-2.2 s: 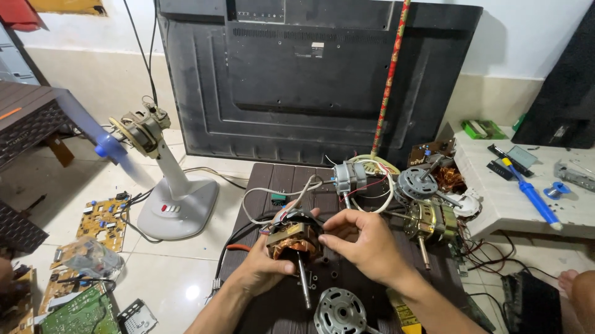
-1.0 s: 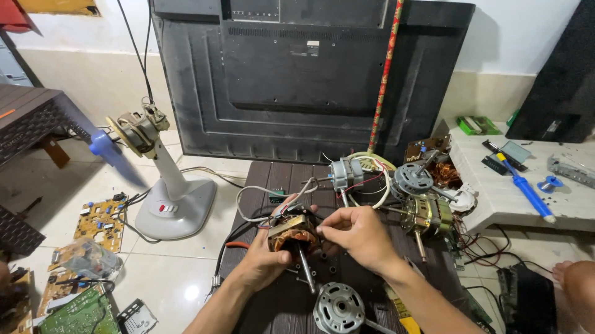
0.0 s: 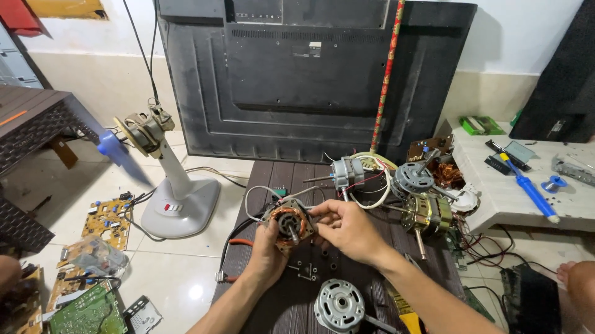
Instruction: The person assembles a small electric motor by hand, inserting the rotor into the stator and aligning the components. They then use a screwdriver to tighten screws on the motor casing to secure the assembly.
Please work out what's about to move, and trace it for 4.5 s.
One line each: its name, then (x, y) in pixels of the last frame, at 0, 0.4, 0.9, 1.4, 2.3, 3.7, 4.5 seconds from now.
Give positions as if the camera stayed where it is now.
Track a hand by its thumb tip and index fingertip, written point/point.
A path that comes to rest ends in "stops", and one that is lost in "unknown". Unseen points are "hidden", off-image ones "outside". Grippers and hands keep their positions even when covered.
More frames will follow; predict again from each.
motor body with copper windings and rotor shaft: (289, 223) (288, 221) (294, 214) (285, 217) (289, 216) (284, 218) (296, 204)
left hand: (276, 221)/(303, 218) (282, 225)/(288, 198) (282, 218)/(299, 200) (292, 224)/(297, 205) (281, 213)/(296, 202) (256, 230)/(282, 192) (292, 217)/(283, 189)
right hand: (313, 228)/(308, 217) (290, 268)/(301, 202) (297, 237)/(306, 197) (305, 216)/(304, 210) (298, 209)/(304, 210) (289, 236)/(293, 200) (293, 227)/(301, 189)

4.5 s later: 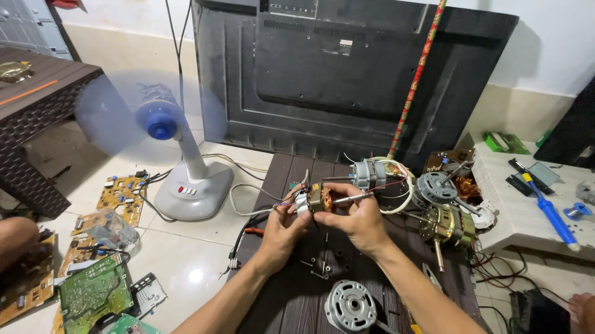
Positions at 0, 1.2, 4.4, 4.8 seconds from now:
motor body with copper windings and rotor shaft: (315, 199) (309, 207) (273, 229) (288, 224)
left hand: (311, 213)/(302, 183) (317, 214)/(315, 199) (260, 235)/(280, 211) (298, 233)/(286, 206)
right hand: (311, 222)/(322, 186) (330, 208)/(338, 206) unknown

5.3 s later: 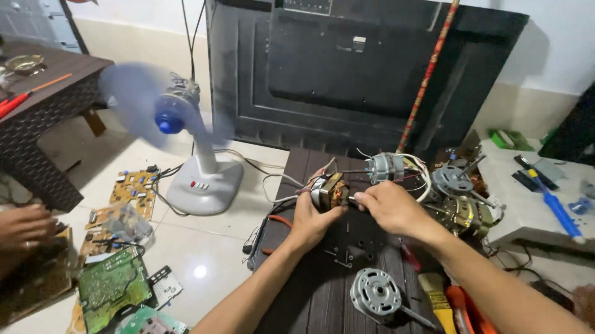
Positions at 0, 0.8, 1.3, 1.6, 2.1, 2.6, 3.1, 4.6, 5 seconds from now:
motor body with copper windings and rotor shaft: (329, 192) (327, 192) (333, 191) (318, 186) (319, 188) (323, 191) (322, 195) (331, 197) (332, 196)
round silver motor end cover: (377, 293) (377, 293) (377, 293) (377, 293) (416, 199) (373, 188) (348, 195) stops
left hand: (350, 210)/(327, 167) (354, 207)/(335, 171) (352, 205)/(331, 168) (331, 191)/(316, 169) (326, 186)/(315, 167) (328, 186)/(322, 169) (330, 188)/(332, 170) (335, 206)/(335, 174) (335, 201)/(329, 171)
right hand: (355, 194)/(360, 210) (354, 202)/(349, 193) (359, 199)/(359, 191) (369, 297)/(377, 253) (404, 229)/(420, 176) (391, 204)/(367, 176) (366, 205)/(347, 193) (349, 224)/(354, 173) (350, 222)/(355, 172)

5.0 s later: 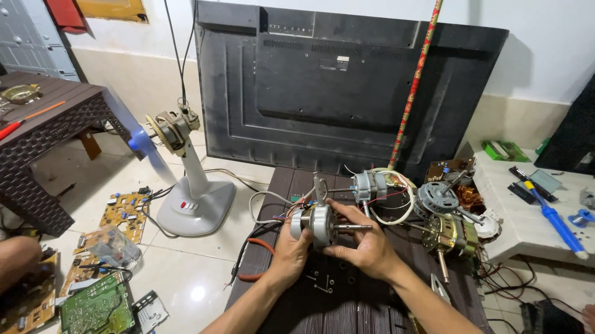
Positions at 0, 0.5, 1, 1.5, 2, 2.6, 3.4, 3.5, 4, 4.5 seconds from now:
motor body with copper windings and rotor shaft: (308, 225) (307, 225) (306, 218) (302, 213) (310, 204) (314, 206) (339, 219) (337, 217) (339, 220) (338, 223)
round silver motor end cover: (324, 225) (323, 226) (322, 221) (316, 212) (323, 203) (327, 205) (353, 218) stops
long steel bolt: (328, 281) (328, 281) (328, 281) (328, 281) hidden hidden (358, 215) (356, 216) hidden hidden
left hand: (307, 231)/(307, 199) (315, 236)/(312, 204) (321, 217)/(301, 196) (317, 210)/(293, 193) (328, 197)/(300, 185) (331, 203)/(304, 188) (358, 231)/(331, 190) (356, 230)/(330, 191) (359, 235)/(336, 195) (360, 238)/(336, 198)
right hand: (325, 252)/(329, 200) (323, 253)/(328, 201) (331, 254)/(338, 215) (333, 274)/(330, 273) (322, 286)/(325, 283) (333, 272)/(329, 271) (359, 212)/(361, 213) (358, 213)/(360, 214) (356, 218)/(354, 212) (352, 220)/(350, 217)

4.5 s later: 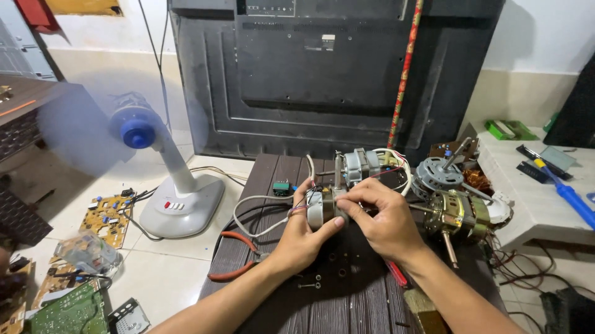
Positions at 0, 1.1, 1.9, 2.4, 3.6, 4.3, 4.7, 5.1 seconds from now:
motor body with copper windings and rotor shaft: (324, 208) (324, 198) (336, 207) stops
small steel nut: (301, 276) hidden hidden hidden (329, 193) stops
left hand: (349, 224)/(320, 181) (337, 205)/(307, 181) (359, 204)/(334, 198) (292, 263)/(301, 255) (317, 192)/(326, 190) (323, 194)/(329, 175) (327, 192)/(323, 185) (326, 188)/(320, 181)
right hand: (337, 202)/(335, 199) (322, 229)/(331, 181) (326, 231)/(342, 192) (324, 228)/(342, 193) stops

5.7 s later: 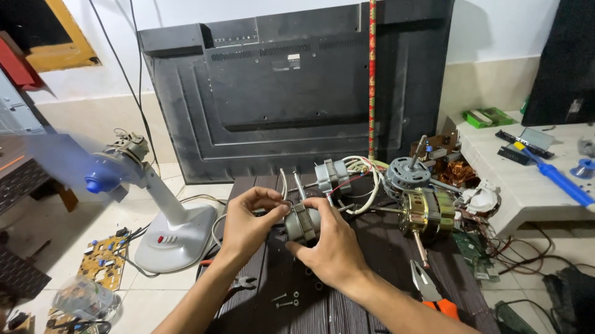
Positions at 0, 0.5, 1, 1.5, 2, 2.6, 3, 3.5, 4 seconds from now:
left hand: (288, 207)/(281, 201) (298, 217)/(294, 210) (290, 210)/(291, 206) (291, 214)/(290, 214) (290, 222)/(290, 215) (291, 231)/(285, 209) (294, 238)/(287, 213) (296, 235)/(293, 223) (293, 222)/(293, 214)

